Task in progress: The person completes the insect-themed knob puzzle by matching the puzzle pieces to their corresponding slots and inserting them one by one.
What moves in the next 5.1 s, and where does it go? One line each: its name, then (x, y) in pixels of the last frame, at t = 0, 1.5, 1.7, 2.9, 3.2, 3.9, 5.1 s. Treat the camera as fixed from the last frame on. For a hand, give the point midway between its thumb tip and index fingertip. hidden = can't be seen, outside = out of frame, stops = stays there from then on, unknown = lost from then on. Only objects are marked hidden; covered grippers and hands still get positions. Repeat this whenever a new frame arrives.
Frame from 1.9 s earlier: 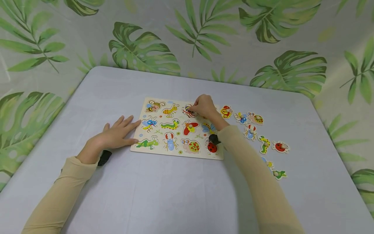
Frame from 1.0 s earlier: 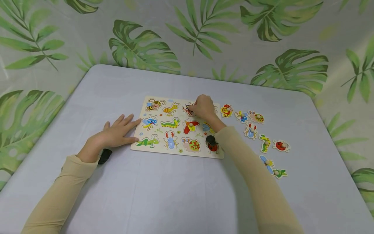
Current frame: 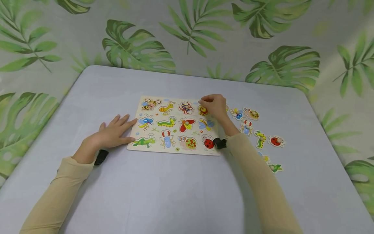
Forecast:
red and yellow bug puzzle piece: (222, 108) (222, 108) (222, 108) (222, 108) (222, 107) (218, 106) (207, 108)
right hand: (202, 101) (228, 104) (228, 104) (226, 105) (227, 104) (222, 104) (213, 107)

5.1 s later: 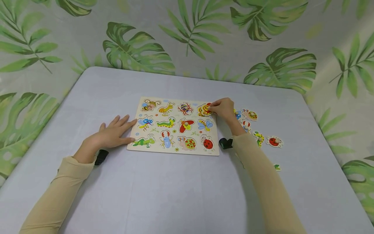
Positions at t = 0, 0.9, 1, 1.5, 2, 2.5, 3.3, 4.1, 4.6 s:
right hand: (212, 108) (208, 108) (208, 108) (207, 109) (207, 109) (207, 109) (211, 107) (229, 106) (242, 107)

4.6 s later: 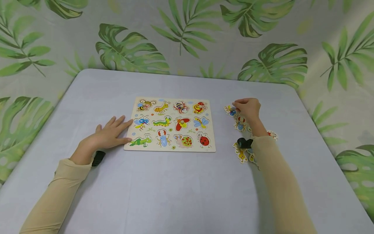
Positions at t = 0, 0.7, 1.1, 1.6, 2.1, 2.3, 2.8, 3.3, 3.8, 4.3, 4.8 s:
snail puzzle piece: (244, 110) (244, 110) (244, 110) (245, 111) (244, 110) (244, 110) (243, 110) (242, 109) (238, 109) (231, 112) (225, 113)
right hand: (236, 103) (244, 104) (249, 107) (250, 108) (249, 109) (249, 109) (248, 109) (248, 108) (244, 109) (238, 111) (231, 112)

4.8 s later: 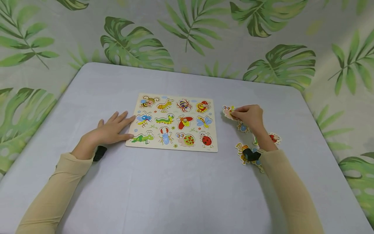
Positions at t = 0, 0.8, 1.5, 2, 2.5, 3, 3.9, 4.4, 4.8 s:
snail puzzle piece: (230, 113) (217, 116) (207, 123) (200, 127) (191, 134) (187, 137) (185, 139) stops
right hand: (235, 112) (223, 116) (212, 122) (206, 126) (197, 132) (194, 136) (191, 139) stops

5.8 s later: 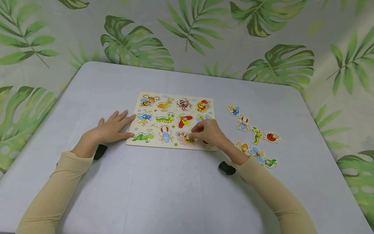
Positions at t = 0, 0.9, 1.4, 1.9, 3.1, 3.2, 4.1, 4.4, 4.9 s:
right hand: (193, 135) (213, 130) (225, 131) (237, 135) (245, 148) (246, 149) (246, 150) (245, 150) (243, 147)

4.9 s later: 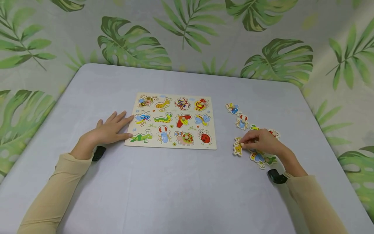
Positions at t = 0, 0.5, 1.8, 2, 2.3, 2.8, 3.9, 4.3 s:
yellow ant puzzle piece: (238, 146) (232, 141) (208, 124) (206, 123) (199, 121) (192, 115) (178, 107) (173, 106)
right hand: (242, 145) (238, 140) (213, 125) (210, 123) (204, 121) (197, 116) (181, 108) (178, 107)

